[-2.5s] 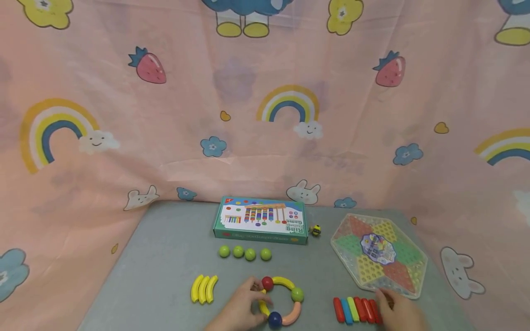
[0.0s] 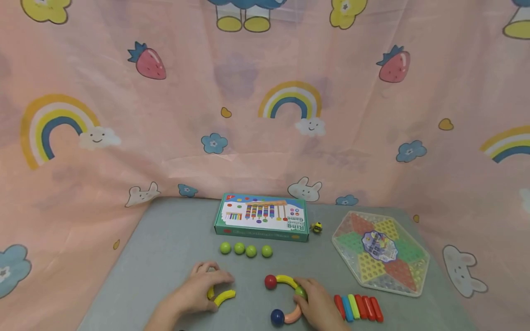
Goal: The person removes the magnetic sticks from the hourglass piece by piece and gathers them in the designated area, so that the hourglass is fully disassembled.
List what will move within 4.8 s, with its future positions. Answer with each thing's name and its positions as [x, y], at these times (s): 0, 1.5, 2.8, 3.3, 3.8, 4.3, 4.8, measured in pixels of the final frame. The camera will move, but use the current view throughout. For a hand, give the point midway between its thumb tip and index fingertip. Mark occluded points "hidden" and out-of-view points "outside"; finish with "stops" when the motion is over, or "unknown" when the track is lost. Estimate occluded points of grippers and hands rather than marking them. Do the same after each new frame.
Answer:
yellow curved magnetic stick: [224, 296] [219, 297] [218, 287] stops
red magnetic ball: [271, 281] [271, 281] [270, 281] [273, 264] [280, 251] stops
left hand: [235, 292] [248, 291] [285, 284] [286, 262] [293, 250] [291, 252] [292, 283]

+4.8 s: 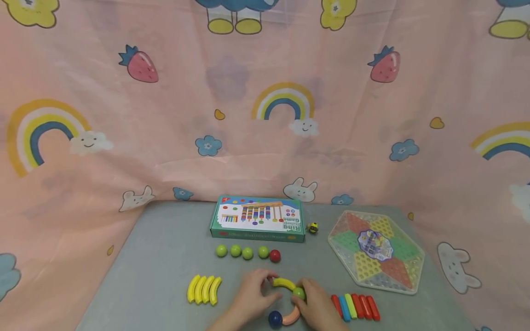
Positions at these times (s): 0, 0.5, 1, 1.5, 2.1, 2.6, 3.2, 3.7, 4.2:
dark blue magnetic ball: [275, 319] [276, 319] [275, 319] [275, 316] [287, 259] stops
left hand: [288, 284] [292, 318] [291, 322] [291, 317] [299, 259] [301, 258] [301, 274] [291, 291] [285, 291]

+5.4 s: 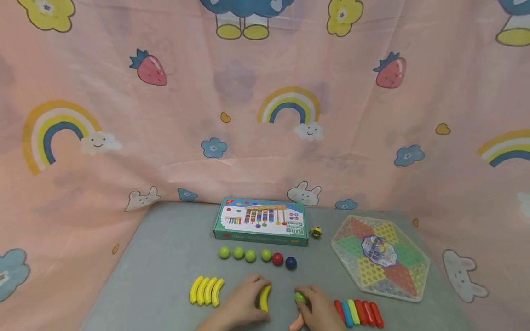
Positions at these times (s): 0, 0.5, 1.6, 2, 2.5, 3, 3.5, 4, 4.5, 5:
yellow curved magnetic stick: [264, 298] [230, 287] [223, 295] stops
peach curved magnetic stick: [297, 322] [298, 322] [281, 300] [282, 306] [283, 306] [283, 305] [285, 305] [277, 299] [238, 290] hidden
green magnetic ball: [300, 298] [300, 298] [301, 302] [297, 308] [298, 309] [308, 305] [306, 304] [306, 304] [306, 304] hidden
left hand: [279, 299] [246, 286] [276, 298] [292, 304] [297, 310] [298, 303] [296, 298] [288, 297] [252, 289] unknown
right hand: [302, 297] [302, 296] [303, 299] [301, 307] [301, 309] [310, 304] stops

